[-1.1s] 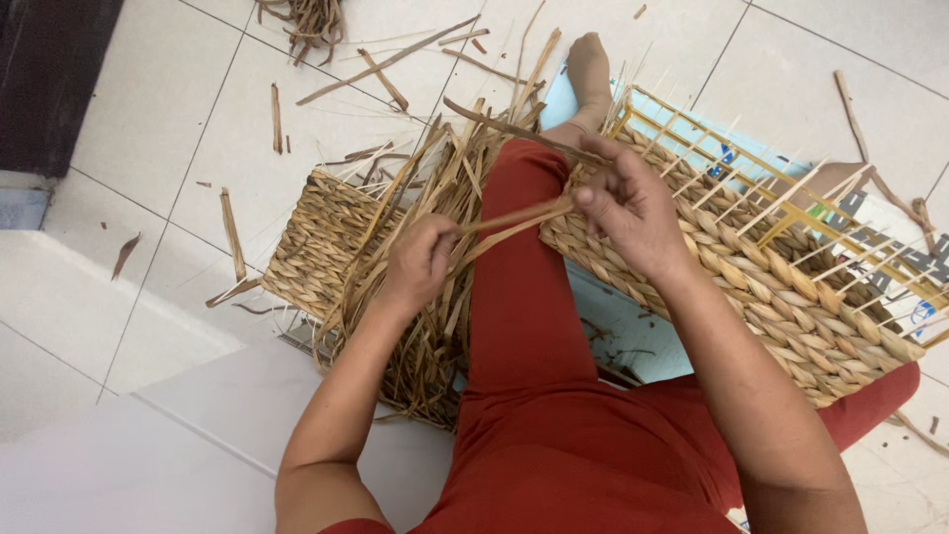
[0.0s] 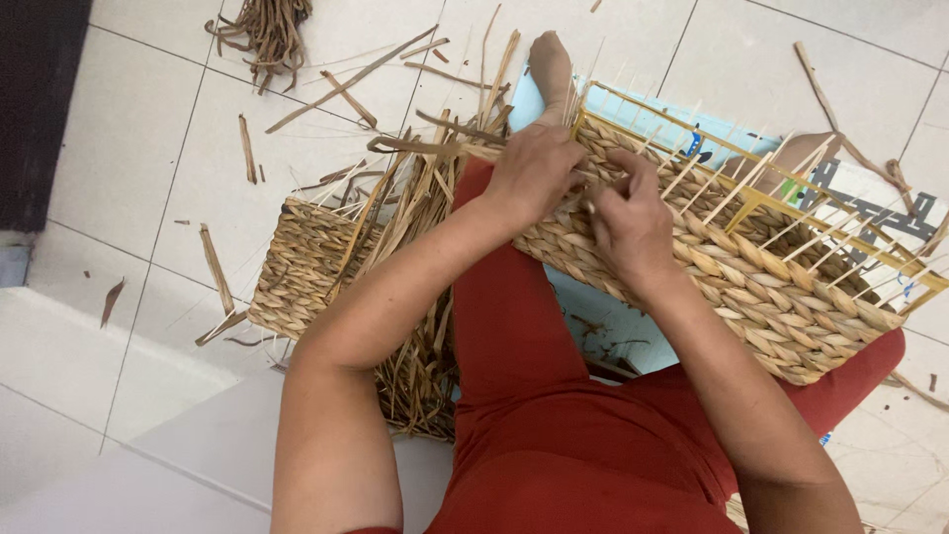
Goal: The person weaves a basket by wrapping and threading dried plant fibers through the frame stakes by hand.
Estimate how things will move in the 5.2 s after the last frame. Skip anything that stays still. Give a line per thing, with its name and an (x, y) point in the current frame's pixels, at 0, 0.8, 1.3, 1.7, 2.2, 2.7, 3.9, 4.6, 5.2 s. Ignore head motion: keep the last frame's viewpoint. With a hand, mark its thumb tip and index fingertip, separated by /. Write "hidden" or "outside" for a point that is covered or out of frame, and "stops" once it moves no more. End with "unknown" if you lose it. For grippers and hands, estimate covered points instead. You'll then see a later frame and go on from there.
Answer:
large woven basket with yellow wire frame: (719, 248) (731, 251) (733, 257) (735, 250) (752, 248) (737, 246) (735, 253) (668, 242) (667, 241)
long dried fiber strand: (445, 148) (455, 155) (603, 80) (513, 94) (645, 188) (510, 109) (499, 116) (618, 221) (663, 243)
dried fiber weaving strands: hidden (547, 182) (553, 182) (545, 178) (542, 177) (517, 176) (527, 169) (626, 345) (724, 311)
left hand: (581, 174)/(578, 163) (548, 154)/(544, 142) (561, 138)/(571, 127) (539, 135)/(541, 133) (525, 145)/(529, 119) (460, 101)/(465, 100) (523, 176)/(525, 159) (569, 220)/(539, 179) (712, 300)/(730, 284)
right hand: (590, 197)/(592, 192) (574, 174)/(589, 163) (578, 174)/(582, 175) (571, 177)/(569, 158) (573, 183)/(579, 122) (579, 194)/(565, 140) (539, 164)/(549, 161) (761, 268)/(770, 269) (764, 289)/(768, 281)

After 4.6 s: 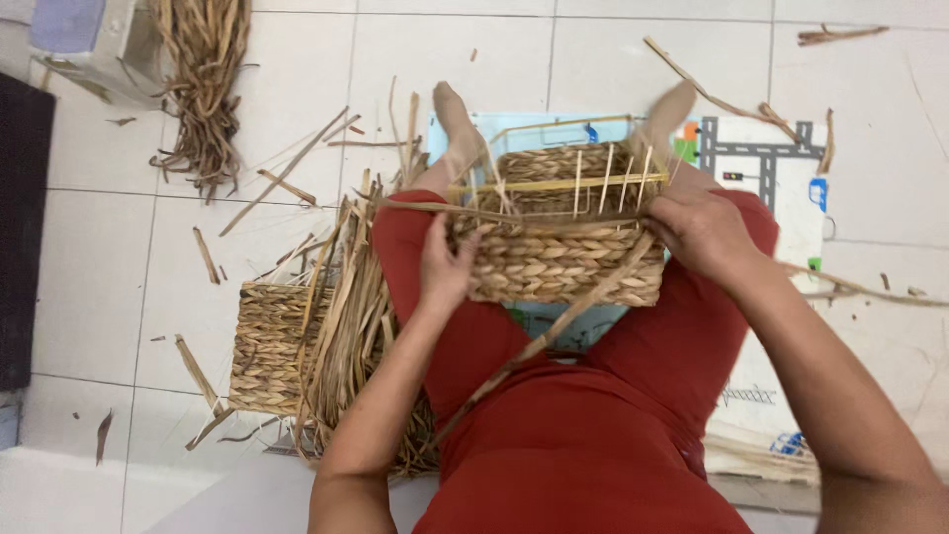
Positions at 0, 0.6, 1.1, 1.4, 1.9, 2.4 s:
large woven basket with yellow wire frame: (556, 223) (560, 222) (561, 215) (566, 212) (567, 215) (573, 209)
long dried fiber strand: (512, 218) (557, 225) (500, 203) (491, 243) (476, 238) (527, 185)
dried fiber weaving strands: (556, 326) (629, 268) (641, 268) (592, 321) (457, 262) (493, 227)
left hand: (473, 230)/(437, 203) (611, 261)/(623, 242) (651, 267)/(641, 257) (609, 227)/(609, 227) (589, 216)/(593, 205) (623, 239)/(624, 236)
right hand: (643, 220)/(651, 218) (657, 237)/(658, 229) (645, 235)/(650, 226) (654, 225)/(655, 219) (655, 217)/(653, 211) (637, 217)/(641, 218)

